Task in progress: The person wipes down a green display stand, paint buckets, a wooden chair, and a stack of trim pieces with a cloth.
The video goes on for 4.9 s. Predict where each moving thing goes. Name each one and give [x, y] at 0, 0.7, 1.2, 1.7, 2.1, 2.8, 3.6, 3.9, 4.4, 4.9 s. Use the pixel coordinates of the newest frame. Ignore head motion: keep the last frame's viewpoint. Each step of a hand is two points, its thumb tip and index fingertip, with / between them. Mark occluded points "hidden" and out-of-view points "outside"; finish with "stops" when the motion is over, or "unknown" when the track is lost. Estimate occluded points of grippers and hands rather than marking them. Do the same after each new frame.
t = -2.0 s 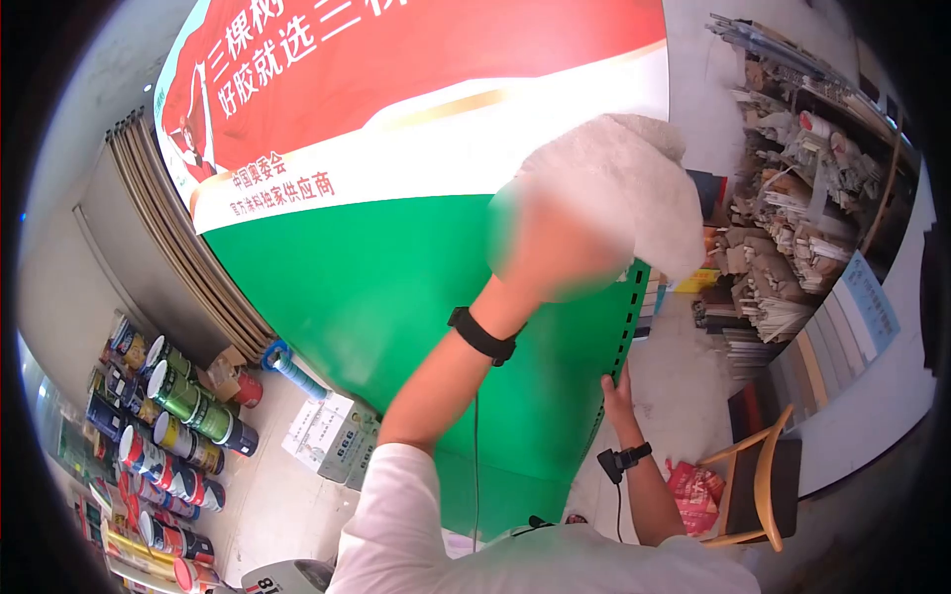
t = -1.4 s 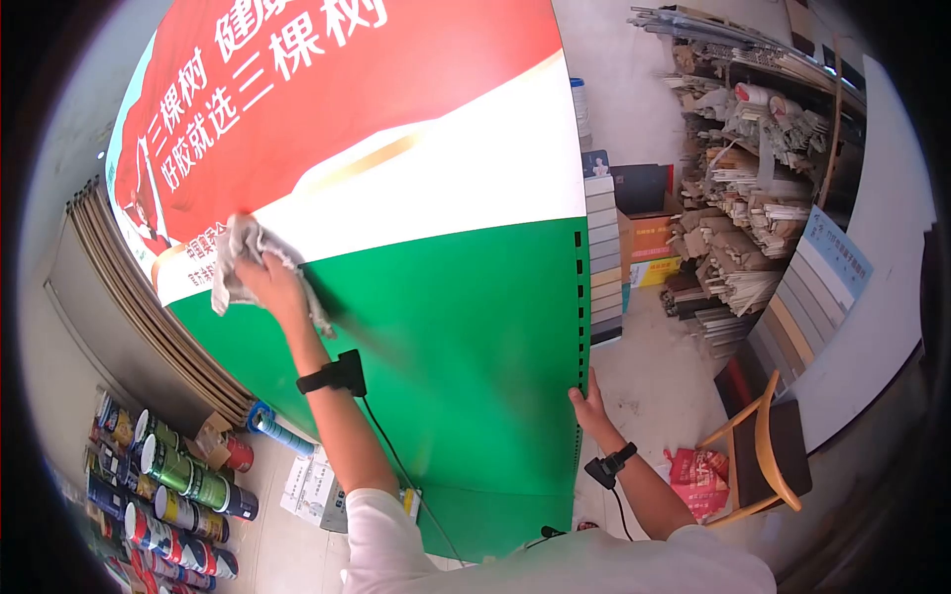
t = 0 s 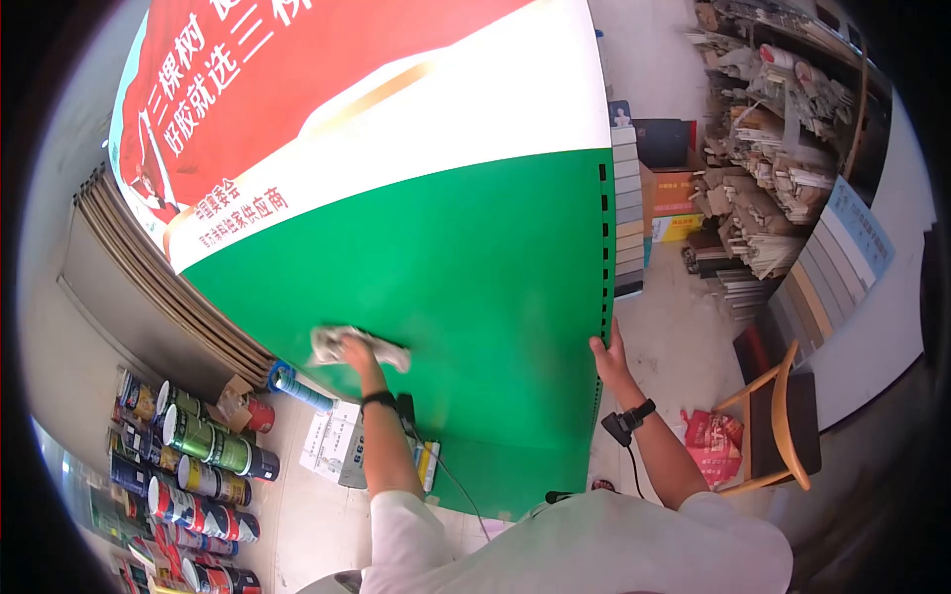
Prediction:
off-white cleaning cloth: [357, 346] [424, 259] [527, 377] [451, 251] [600, 269] [591, 299] [518, 360] [523, 392] [560, 356] [564, 398]
left hand: [340, 332]/[333, 331] [445, 266]/[420, 239] [537, 382]/[536, 364] [496, 280]/[460, 255] [618, 290]/[625, 265] [601, 311]/[581, 266] [541, 346]/[517, 334] [530, 376]/[512, 371] [583, 359]/[559, 342] [562, 397]/[546, 383]
right hand: [591, 336]/[594, 319] [590, 336]/[594, 313] [583, 343]/[593, 312] [582, 343]/[588, 323] [581, 345]/[585, 317] [578, 348]/[589, 319] [590, 347]/[591, 318] [605, 335]/[592, 318] [612, 325]/[589, 314] [609, 328]/[592, 318]

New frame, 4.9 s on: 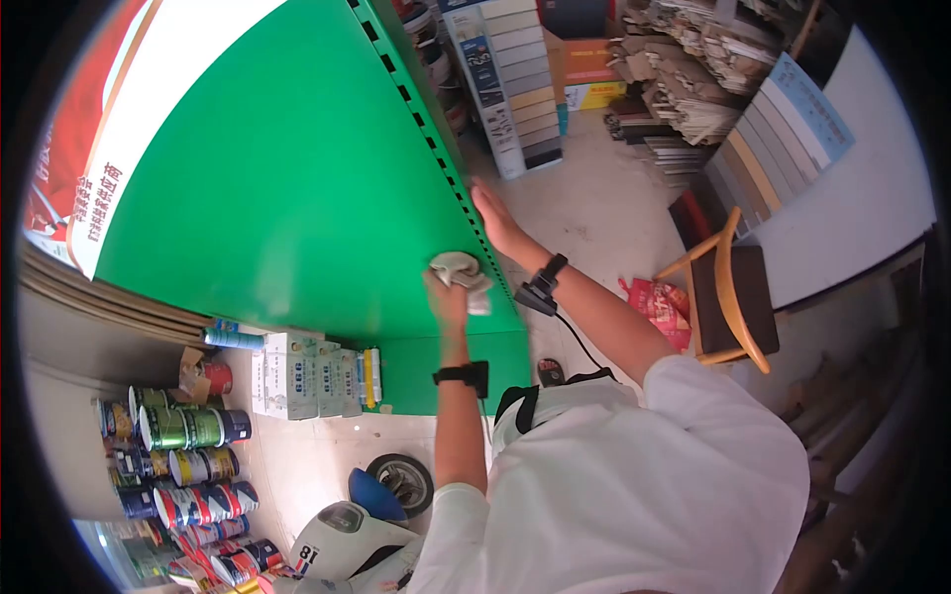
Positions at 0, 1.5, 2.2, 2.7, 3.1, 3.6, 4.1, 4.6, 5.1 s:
off-white cleaning cloth: [461, 278] [742, 346] [756, 342] [744, 283] [740, 317] [729, 272] [740, 290] [769, 364] [759, 349]
left hand: [458, 277]/[438, 264] [730, 360]/[724, 332] [739, 318]/[742, 309] [733, 250]/[744, 256] [730, 273]/[739, 283] [721, 239]/[726, 243] [729, 263]/[734, 260] [753, 350]/[755, 340] [739, 332]/[743, 323]
right hand: [476, 187]/[460, 181] [740, 364]/[742, 357] [770, 371]/[776, 371] [745, 324]/[750, 314] [737, 362]/[745, 357] [733, 311]/[743, 300] [747, 337]/[754, 328] [773, 382]/[779, 384] [750, 356]/[766, 356]

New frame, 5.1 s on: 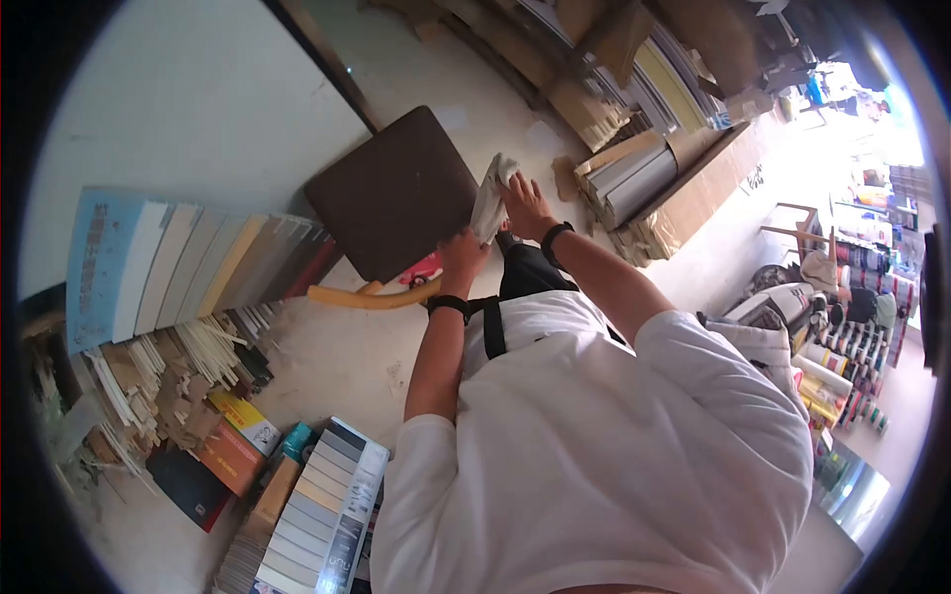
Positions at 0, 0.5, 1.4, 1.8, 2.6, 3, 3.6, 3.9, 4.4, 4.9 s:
off-white cleaning cloth: [492, 198] [418, 283] [468, 242] [440, 276] [396, 372] [422, 467] [407, 543] [468, 589] [507, 584] [511, 578]
left hand: [487, 245]/[468, 237] [394, 311]/[383, 295] [448, 284]/[443, 263] [397, 313]/[394, 291] [376, 317]/[381, 302] [433, 451]/[437, 444] [406, 543]/[416, 544] [465, 576]/[474, 576] [515, 571]/[519, 567] [518, 575]/[510, 568]
right hand: [509, 213]/[498, 184] [415, 316]/[402, 284] [491, 283]/[480, 246] [423, 314]/[435, 282] [401, 431]/[402, 422] [406, 488]/[411, 482] [411, 549]/[418, 538] outside [504, 589]/[511, 590] [517, 585]/[522, 580]

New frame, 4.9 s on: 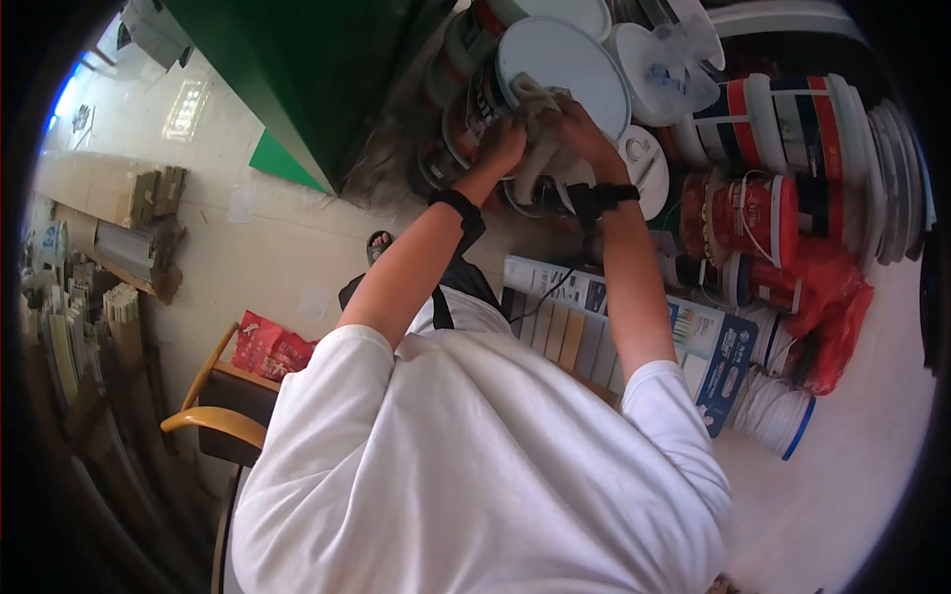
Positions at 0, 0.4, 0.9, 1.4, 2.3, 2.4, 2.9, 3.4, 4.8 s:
off-white cleaning cloth: [538, 126] [535, 107] [533, 111] [562, 129] [546, 70] [547, 64] [559, 60] [595, 123] [646, 169]
left hand: [526, 115]/[523, 129] [525, 156]/[523, 144] [504, 116]/[518, 124] [547, 107]/[534, 96] [494, 150]/[497, 139] [514, 155]/[521, 136] [675, 507]/[650, 537] [623, 186]/[646, 161] [581, 136]/[581, 106]
right hand: [545, 114]/[539, 102] [521, 67]/[519, 59] [519, 77]/[516, 63] [584, 123]/[599, 123] [528, 103]/[508, 74] [529, 94]/[514, 62] [541, 69]/[541, 46] [560, 142]/[576, 128] [629, 176]/[634, 175]

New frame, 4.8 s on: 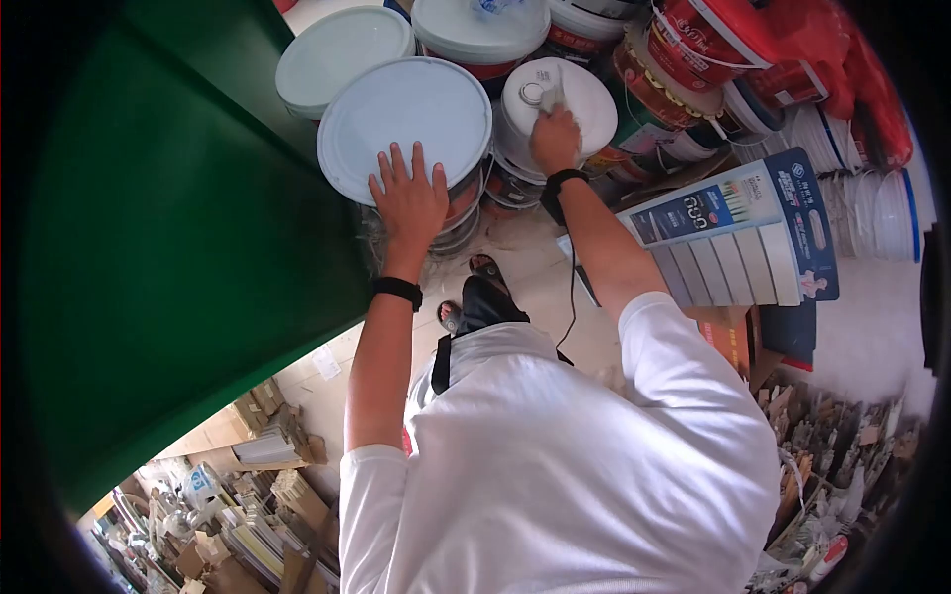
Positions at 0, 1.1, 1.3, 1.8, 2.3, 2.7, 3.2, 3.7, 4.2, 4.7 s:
off-white cleaning cloth: [553, 104] [536, 120] [534, 115] [540, 112] [561, 124] [538, 105] [541, 103] [540, 100] [501, 139] [478, 165]
left hand: [439, 171]/[415, 146] [394, 143]/[385, 146] [391, 144]/[384, 148] [392, 144]/[384, 149] [390, 147]/[384, 150] [389, 147]/[383, 150] [389, 147]/[383, 150] [389, 149]/[383, 151] [372, 157]/[339, 158] [361, 157]/[324, 176]
right hand: [545, 126]/[548, 120] [542, 141]/[538, 118] [538, 143]/[532, 112] [536, 132]/[530, 112] [564, 122]/[556, 112] [536, 77]/[526, 74] [535, 69]/[519, 64] [526, 82]/[515, 73] [501, 134]/[497, 119] [478, 177]/[473, 158]

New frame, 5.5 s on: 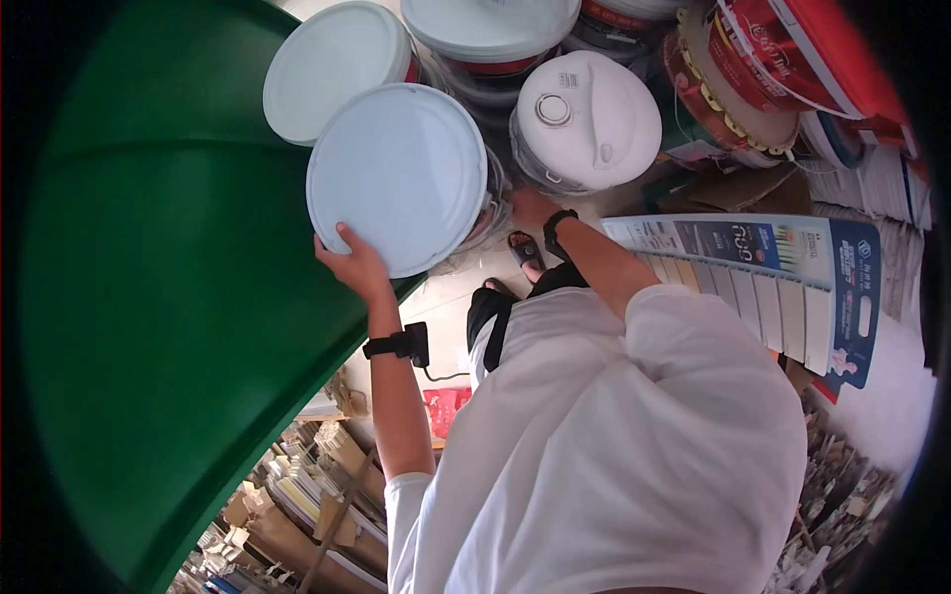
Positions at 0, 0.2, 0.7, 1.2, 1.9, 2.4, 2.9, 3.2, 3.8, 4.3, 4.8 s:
off-white cleaning cloth: [510, 200] [506, 215] [505, 216] [514, 211] [516, 245] [501, 240] [488, 252] [441, 275] [445, 298] [473, 249] [425, 246]
right hand: [515, 212]/[505, 202] [516, 224]/[501, 213] [515, 237]/[505, 223] [522, 224]/[513, 209] [511, 232]/[503, 217] [499, 241]/[498, 224] [486, 255]/[489, 243] [446, 281]/[443, 267] [439, 301]/[439, 278] [395, 295]/[381, 288] [385, 262]/[374, 236]

